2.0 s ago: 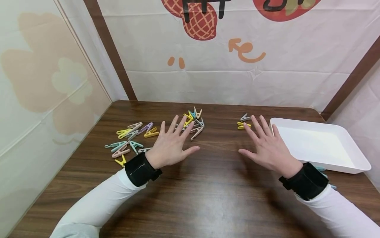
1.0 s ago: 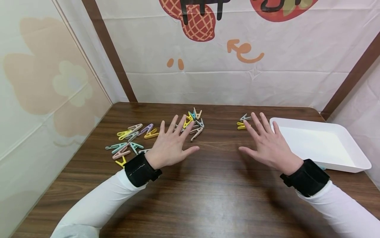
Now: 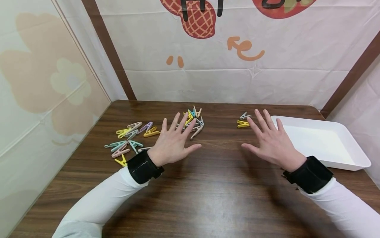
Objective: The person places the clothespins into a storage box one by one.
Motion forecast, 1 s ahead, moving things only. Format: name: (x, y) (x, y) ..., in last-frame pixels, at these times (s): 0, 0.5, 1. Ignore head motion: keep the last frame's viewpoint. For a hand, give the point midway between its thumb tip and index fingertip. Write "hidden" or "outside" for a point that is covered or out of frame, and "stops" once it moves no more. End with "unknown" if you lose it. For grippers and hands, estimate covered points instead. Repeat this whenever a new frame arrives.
right hand: (237, 132) (249, 127) (278, 116)

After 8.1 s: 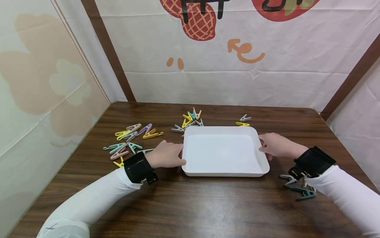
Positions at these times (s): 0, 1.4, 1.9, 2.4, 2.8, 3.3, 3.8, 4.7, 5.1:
yellow clothespin: (243, 124) (243, 124) (243, 124) (243, 124) (243, 124) (240, 124) (237, 123) (241, 118) (240, 133)
left hand: (175, 160) (175, 144) stops
right hand: (249, 144) (250, 147) (251, 138) (249, 118) (233, 118) (226, 123) (230, 123) (233, 121) (230, 136)

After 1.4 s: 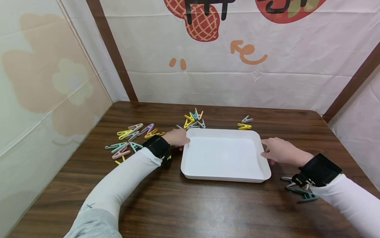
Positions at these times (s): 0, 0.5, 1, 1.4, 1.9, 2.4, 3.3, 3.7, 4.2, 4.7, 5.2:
yellow clothespin: (245, 126) (245, 126) (245, 126) (245, 126) (242, 125) (239, 124) (244, 120) (242, 134) (243, 142) stops
right hand: (252, 149) (253, 139) (251, 120) (235, 119) (228, 124) (232, 124) (235, 122) (232, 137) (235, 145) (236, 143) (236, 141)

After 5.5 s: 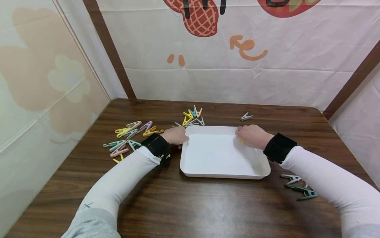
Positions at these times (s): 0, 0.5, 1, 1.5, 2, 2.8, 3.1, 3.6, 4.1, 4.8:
gray clothespin: (246, 117) (246, 117) (246, 117) (246, 117) (246, 117) (250, 120) (250, 117) (243, 118) (238, 138) (242, 146)
right hand: (235, 138) (234, 135) (244, 118) (247, 111) (239, 114) (246, 121) (246, 118) (240, 121) (235, 140) (239, 148)

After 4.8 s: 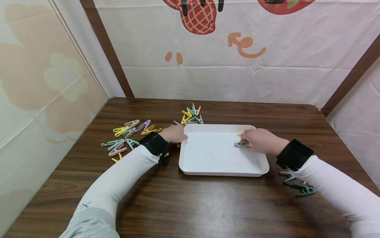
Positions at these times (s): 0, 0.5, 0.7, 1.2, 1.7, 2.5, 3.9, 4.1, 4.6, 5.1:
gray clothespin: (287, 176) (287, 176) (287, 176) (287, 176) (287, 176) (287, 176) (285, 172) (283, 169) (278, 147) (253, 139)
right hand: (238, 146) (238, 144) (239, 143) (239, 141) (248, 135) (273, 167) (274, 173) (272, 169) (267, 148) (242, 141)

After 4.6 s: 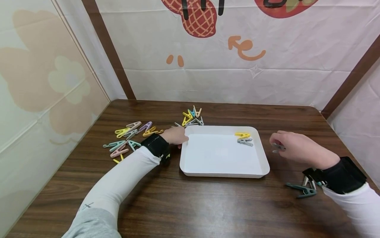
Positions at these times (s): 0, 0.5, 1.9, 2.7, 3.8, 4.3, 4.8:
gray clothespin: (278, 147) (253, 140) (245, 146) (248, 147) stops
light blue clothespin: hidden hidden hidden (318, 176) (318, 176) (317, 170) (315, 165)
right hand: (267, 149) (242, 142) (236, 147) (273, 137) unknown

